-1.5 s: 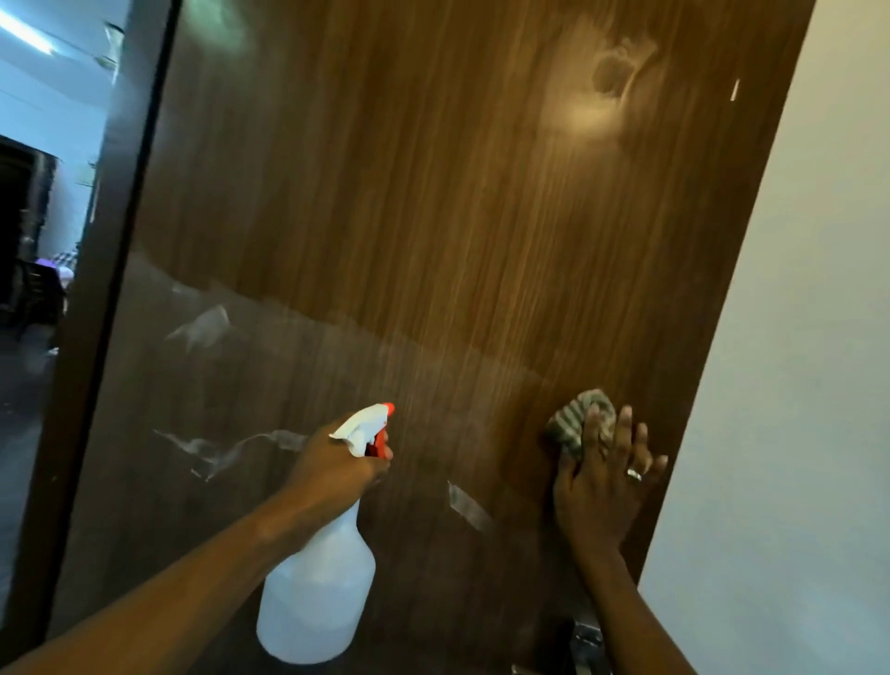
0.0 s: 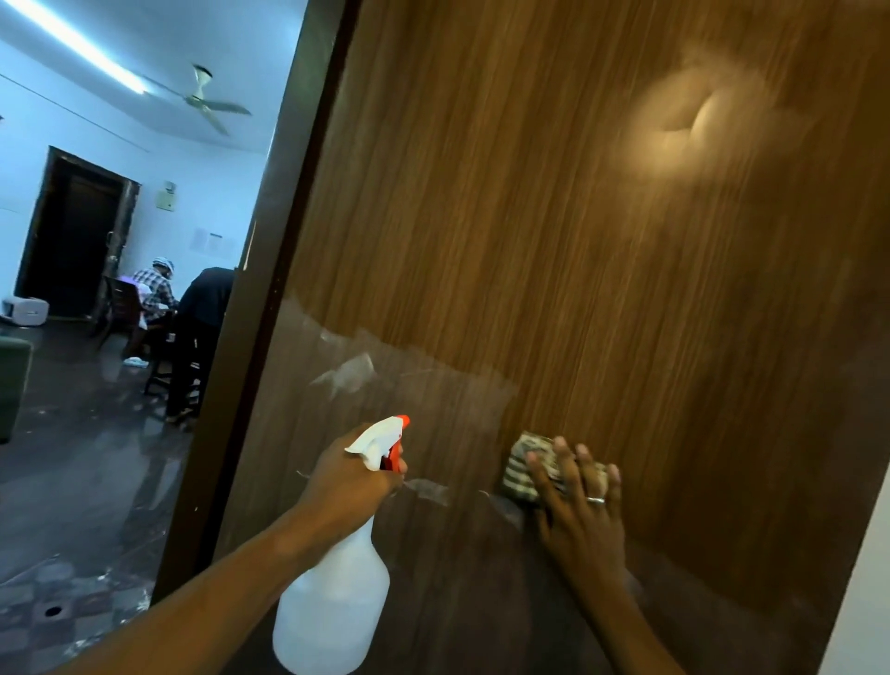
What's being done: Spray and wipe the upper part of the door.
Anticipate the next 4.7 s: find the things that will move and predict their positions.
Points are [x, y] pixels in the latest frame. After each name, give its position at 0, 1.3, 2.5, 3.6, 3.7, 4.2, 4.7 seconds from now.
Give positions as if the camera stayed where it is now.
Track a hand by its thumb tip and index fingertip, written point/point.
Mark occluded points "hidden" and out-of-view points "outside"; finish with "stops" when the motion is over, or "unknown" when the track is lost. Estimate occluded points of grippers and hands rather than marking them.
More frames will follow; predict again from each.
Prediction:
white spray bottle with red trigger: [341, 571] [212, 435] [146, 456] [279, 526] [299, 532] [383, 562] [470, 610]
green striped cloth: [542, 469] [402, 380] [307, 368] [395, 442] [395, 492] [465, 517] [544, 547]
left hand: [399, 453]/[391, 424] [272, 369]/[279, 344] [206, 395]/[220, 360] [334, 451]/[343, 419] [352, 457]/[360, 421] [427, 484]/[437, 438] [509, 524]/[515, 476]
right hand: [539, 498]/[540, 454] [396, 405]/[408, 362] [301, 391]/[310, 353] [394, 470]/[395, 428] [402, 516]/[395, 473] [476, 541]/[464, 496] [550, 573]/[545, 526]

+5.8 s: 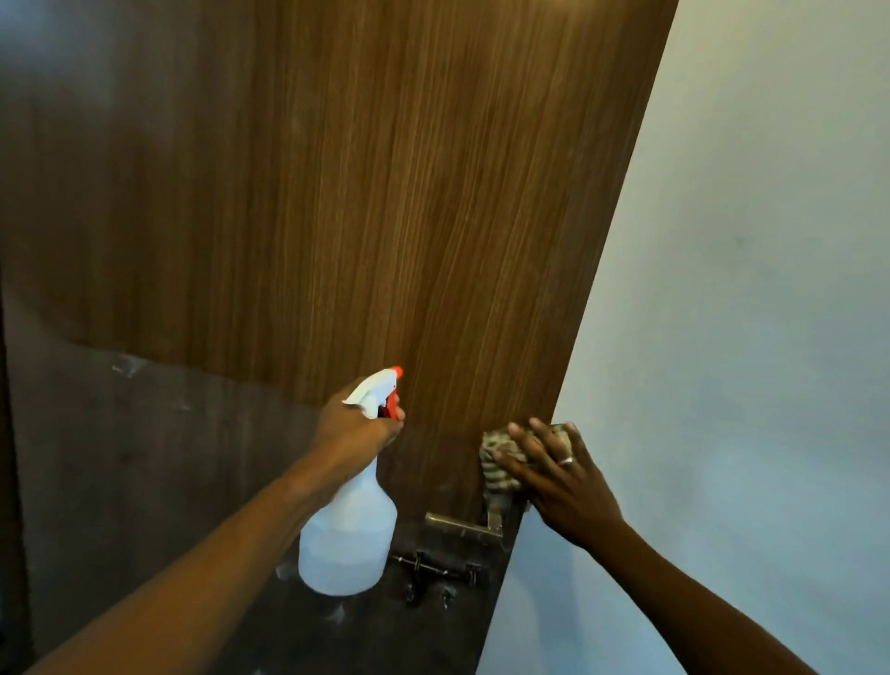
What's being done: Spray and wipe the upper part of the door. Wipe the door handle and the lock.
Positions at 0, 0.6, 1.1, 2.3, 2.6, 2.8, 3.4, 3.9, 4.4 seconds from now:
white spray bottle with red trigger: [352, 507] [436, 648] [410, 609] [401, 623] [407, 626] [403, 620] [400, 634] [365, 644] [292, 659]
green striped cloth: [510, 458] [582, 466] [492, 486] [537, 526] [478, 480] [478, 484] [451, 493] [532, 557] [413, 521]
left hand: [397, 420]/[387, 388] [485, 553]/[467, 508] [467, 522]/[452, 479] [450, 535]/[433, 493] [460, 532]/[436, 491] [456, 528]/[437, 490] [442, 543]/[417, 498] [417, 565]/[404, 520] [352, 566]/[352, 524]
right hand: [526, 480]/[503, 444] [597, 489]/[595, 455] [495, 527]/[482, 494] [547, 536]/[542, 523] [486, 520]/[482, 482] [488, 521]/[479, 481] [444, 509]/[443, 500] [528, 550]/[543, 526] [403, 536]/[431, 529]

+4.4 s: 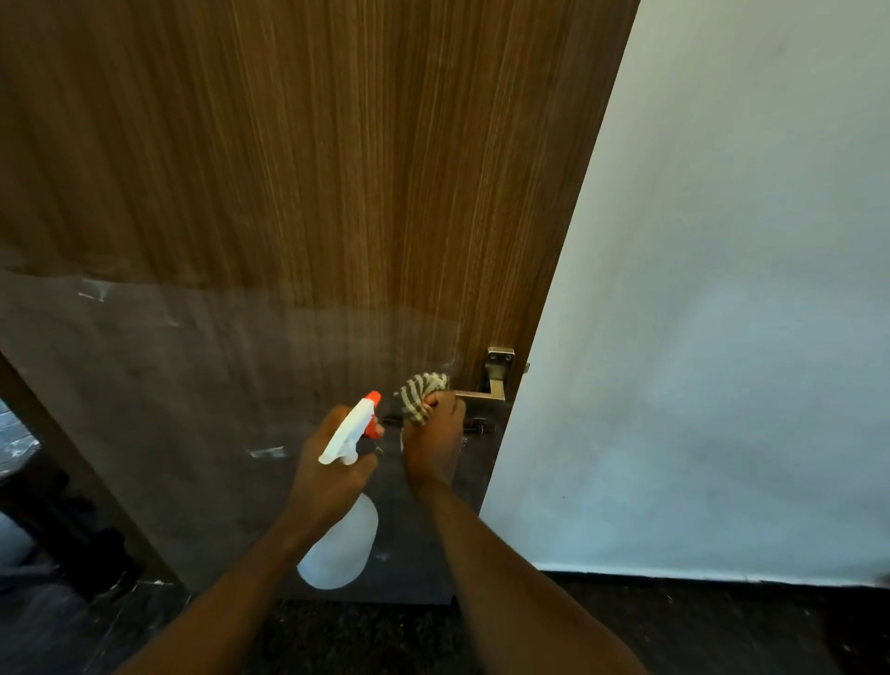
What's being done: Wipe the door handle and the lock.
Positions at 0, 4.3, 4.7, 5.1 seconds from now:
white spray bottle with red trigger: [343, 522] [241, 481] [216, 484] [194, 487]
green striped cloth: [423, 397] hidden hidden [393, 323]
left hand: [377, 449]/[369, 415] [287, 416]/[269, 394] unknown

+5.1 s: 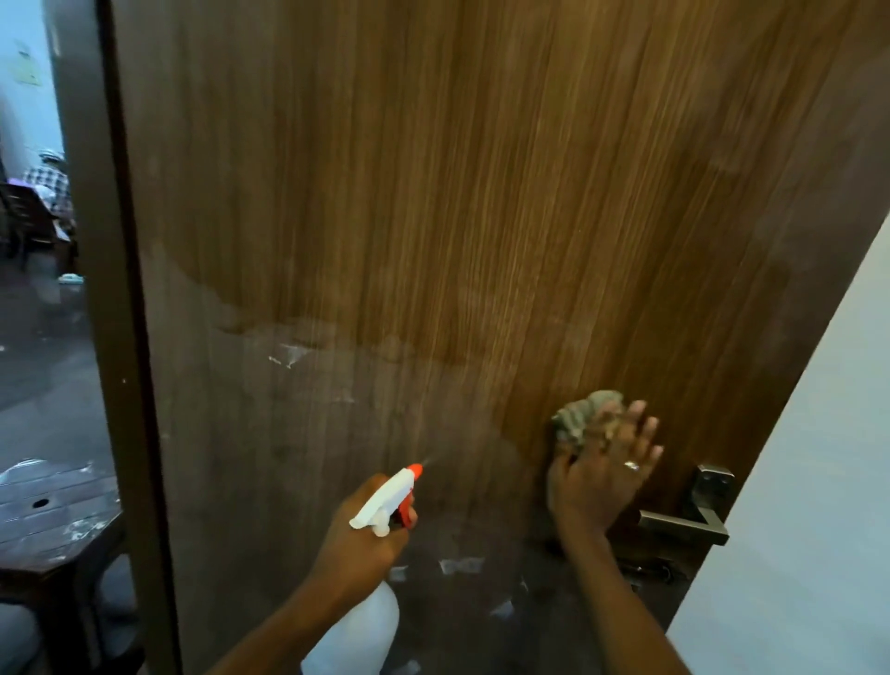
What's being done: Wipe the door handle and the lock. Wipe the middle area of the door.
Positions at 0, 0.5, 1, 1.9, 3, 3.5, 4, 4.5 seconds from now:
white spray bottle with red trigger: [359, 608] [317, 596] [236, 587] [116, 464] [7, 472] [49, 511] [123, 557] [70, 614]
green striped cloth: [590, 420] [478, 431] [402, 415] [241, 315] [175, 299] [252, 420] [275, 427] [242, 411]
left hand: [407, 522]/[398, 493] [343, 508]/[340, 483] [278, 488]/[267, 465] [172, 386]/[169, 345] [66, 435]/[82, 398] [121, 443]/[121, 411] [160, 486]/[150, 445] [116, 532]/[85, 527]
right hand: [567, 432]/[613, 398] [483, 458]/[476, 414] [416, 440]/[386, 403] [239, 331]/[235, 289] [176, 323]/[173, 271] [274, 446]/[240, 398] [276, 449]/[281, 410] [240, 433]/[244, 395]

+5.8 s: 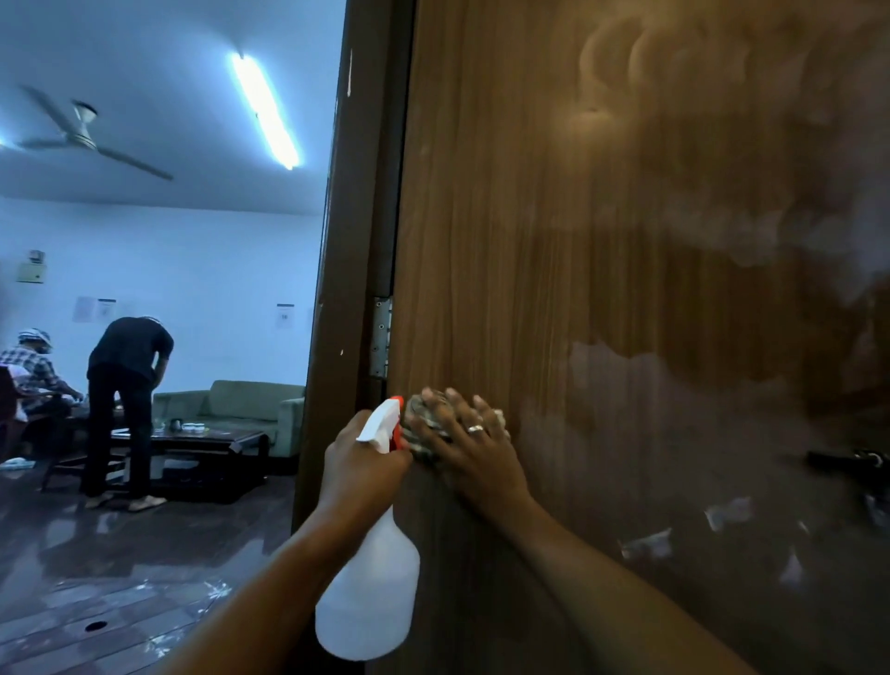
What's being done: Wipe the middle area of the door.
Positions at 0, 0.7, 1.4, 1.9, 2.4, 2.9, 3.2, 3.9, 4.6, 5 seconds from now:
white spray bottle with red trigger: [371, 557] [440, 523] [496, 509] [551, 523] [623, 521] [657, 521] [650, 518] [661, 526] [713, 543] [749, 564]
green striped cloth: [431, 425] [564, 405] [653, 355] [714, 378] [772, 395] [766, 408] [840, 384] [873, 443] outside outside
dark metal sliding door bolt: [858, 463] [858, 463] [858, 463] [858, 463] [858, 463] [858, 463] [858, 463] [883, 464] outside outside
left hand: [408, 445]/[402, 408] [467, 428]/[445, 391] [524, 414]/[503, 377] [579, 431]/[556, 394] [648, 437]/[628, 401] [679, 442]/[664, 405] [680, 438]/[666, 393] [689, 441]/[681, 396] [745, 461]/[720, 427] [783, 476]/[754, 441]
right hand: [438, 453]/[419, 410] [574, 436]/[566, 390] [645, 380]/[659, 339] [710, 403]/[728, 362] [767, 423]/[793, 382] [777, 433]/[781, 390] [853, 406]/[843, 368] outside/[866, 432] outside outside

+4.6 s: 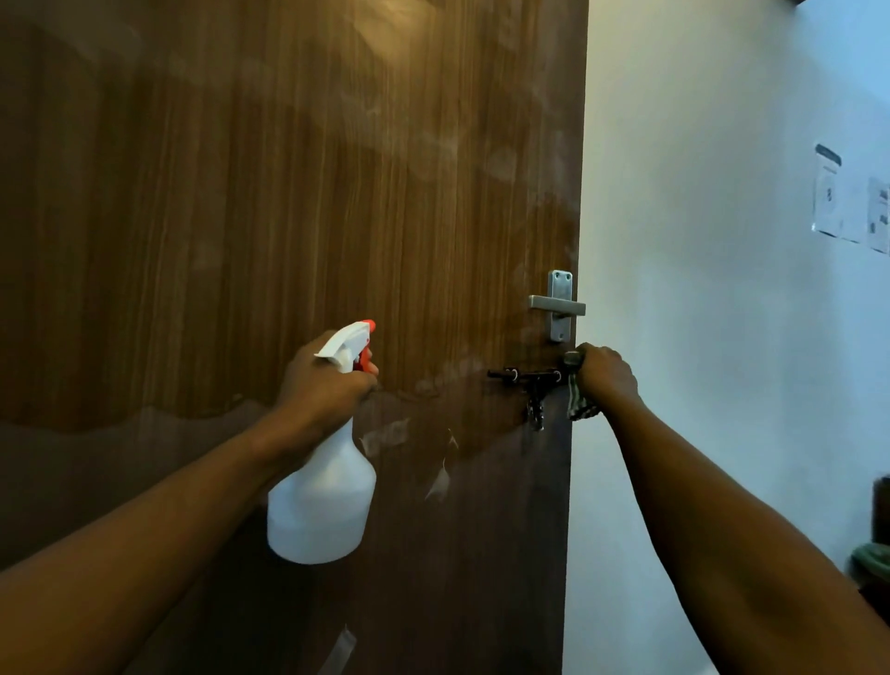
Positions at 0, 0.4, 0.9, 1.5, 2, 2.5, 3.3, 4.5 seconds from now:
white spray bottle with red trigger: [327, 470] [361, 485] [410, 502] [504, 522] [496, 536] [497, 580] [447, 583] [434, 585]
green striped cloth: [577, 385] [580, 403] [583, 403] [583, 401] [548, 422] [565, 440] [522, 446] [498, 452]
left hand: [371, 379]/[361, 346] [406, 392]/[392, 359] [452, 414]/[439, 373] [543, 439]/[525, 397] [536, 453]/[518, 407] [525, 480]/[501, 444] [483, 492]/[464, 447] [467, 490]/[455, 447]
right hand: [586, 364]/[579, 362] [593, 381]/[595, 380] [600, 375]/[597, 371] [585, 368]/[577, 375] [564, 405]/[565, 412] [581, 415]/[579, 421] [529, 438]/[536, 438] [512, 449]/[511, 456]

